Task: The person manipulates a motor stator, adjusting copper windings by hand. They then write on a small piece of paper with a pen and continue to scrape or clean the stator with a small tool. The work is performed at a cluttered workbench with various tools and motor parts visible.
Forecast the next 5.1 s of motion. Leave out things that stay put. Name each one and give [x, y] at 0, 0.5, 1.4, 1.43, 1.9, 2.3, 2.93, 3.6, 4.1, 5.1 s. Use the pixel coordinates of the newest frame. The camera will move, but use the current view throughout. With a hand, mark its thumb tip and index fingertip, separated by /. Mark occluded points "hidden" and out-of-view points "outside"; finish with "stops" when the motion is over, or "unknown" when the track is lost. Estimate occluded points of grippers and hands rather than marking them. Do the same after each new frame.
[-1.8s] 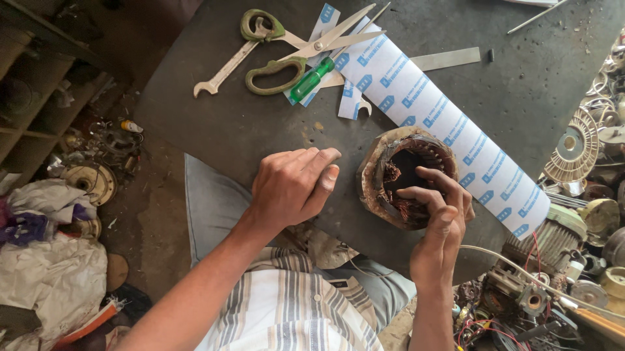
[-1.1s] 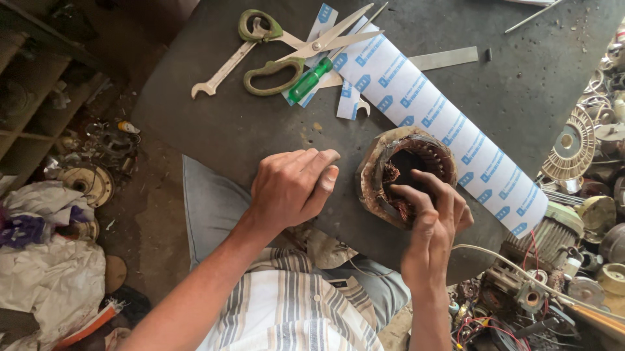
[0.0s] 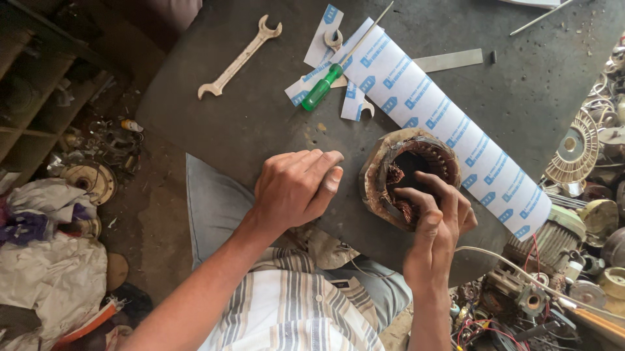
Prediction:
left hand: [338, 169]/[335, 156] [339, 170]/[335, 157] [339, 171]/[335, 159] [339, 171]/[335, 159] [339, 172]/[335, 160] [339, 172]/[335, 160] [339, 171]/[335, 159] [340, 171]/[335, 161] [341, 173]/[337, 161] [348, 172]/[344, 166]
right hand: [436, 214]/[398, 190] [449, 225]/[403, 198] [446, 220]/[402, 196] [446, 220]/[402, 196] [436, 225]/[401, 204] [435, 218]/[400, 189] [449, 223]/[402, 195] [451, 218]/[399, 194] [452, 222]/[406, 198] [448, 217]/[405, 195]

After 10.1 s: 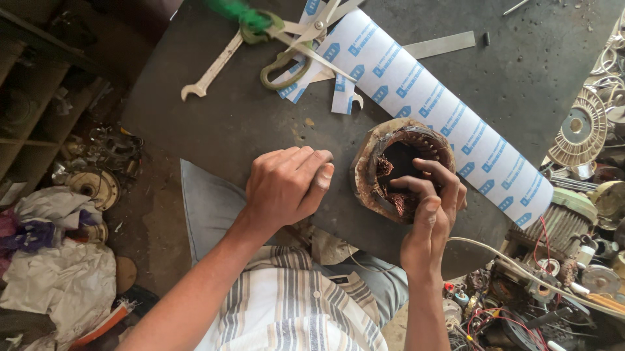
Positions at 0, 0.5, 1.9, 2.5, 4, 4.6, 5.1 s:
right hand: [434, 201]/[394, 183] [433, 201]/[393, 188] [432, 195]/[399, 186] [431, 194]/[401, 189] [425, 196]/[395, 181] [419, 194]/[392, 190] [398, 191]/[406, 200]

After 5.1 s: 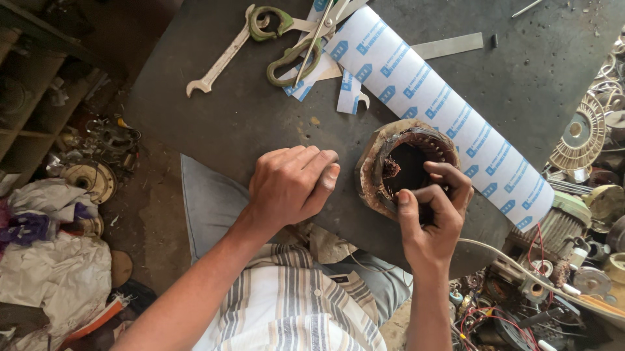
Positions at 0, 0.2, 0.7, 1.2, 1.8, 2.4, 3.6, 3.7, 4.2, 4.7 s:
left hand: [336, 166]/[331, 157] [336, 166]/[330, 157] [335, 166]/[328, 159] [336, 166]/[329, 159] [336, 165]/[329, 160] [336, 167]/[329, 160] [335, 166]/[329, 160] [336, 167]/[329, 161] [336, 173]/[333, 166] [340, 177]/[335, 173]
right hand: [404, 193]/[411, 203] [406, 193]/[406, 189] [406, 194]/[398, 184] [406, 194]/[404, 187] [404, 195]/[397, 186] [405, 194]/[400, 181] [407, 187]/[404, 181] [407, 189]/[403, 180] [439, 201]/[405, 180] [429, 210]/[400, 198]

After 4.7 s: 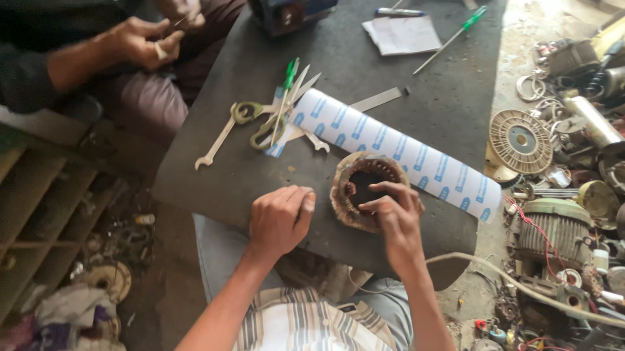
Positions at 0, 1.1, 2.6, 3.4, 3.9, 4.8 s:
small white paper pad: [403, 35] [430, 15] [438, 78] [426, 112] stops
blue and white ballpoint pen: [400, 13] [400, 13] [438, 33] [439, 183] [444, 184] [445, 184]
left hand: [311, 196]/[308, 196] [424, 46]/outside [416, 102]/[452, 70] [425, 140]/[439, 111] stops
right hand: [381, 204]/[364, 205] [468, 150]/[467, 156] [462, 28]/[461, 17] [434, 140]/[440, 134] [431, 136]/[438, 134] [433, 134]/[440, 132]

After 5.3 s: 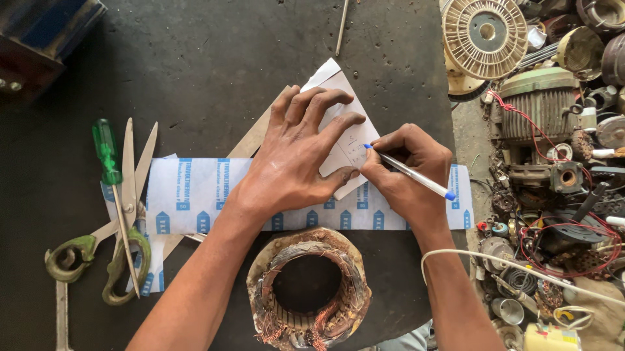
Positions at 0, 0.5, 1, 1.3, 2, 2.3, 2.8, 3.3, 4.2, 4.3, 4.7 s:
blue and white ballpoint pen: [410, 172] [407, 176] [408, 176] [447, 171] [413, 192] [410, 187] [411, 188] [411, 185] [414, 185] [416, 186] [426, 185]
left hand: [354, 176]/[358, 116] [352, 174]/[359, 114] [351, 176]/[358, 117] [353, 181]/[359, 124] [350, 185]/[355, 129] stops
right hand: [367, 150]/[376, 147] [369, 151]/[379, 150] [372, 153]/[381, 150] [405, 142]/[412, 144] [370, 169]/[379, 159] [369, 167]/[379, 162] [369, 169]/[377, 165] [371, 165]/[380, 163] [375, 164]/[385, 161] [375, 164]/[384, 161] [381, 164]/[390, 157]

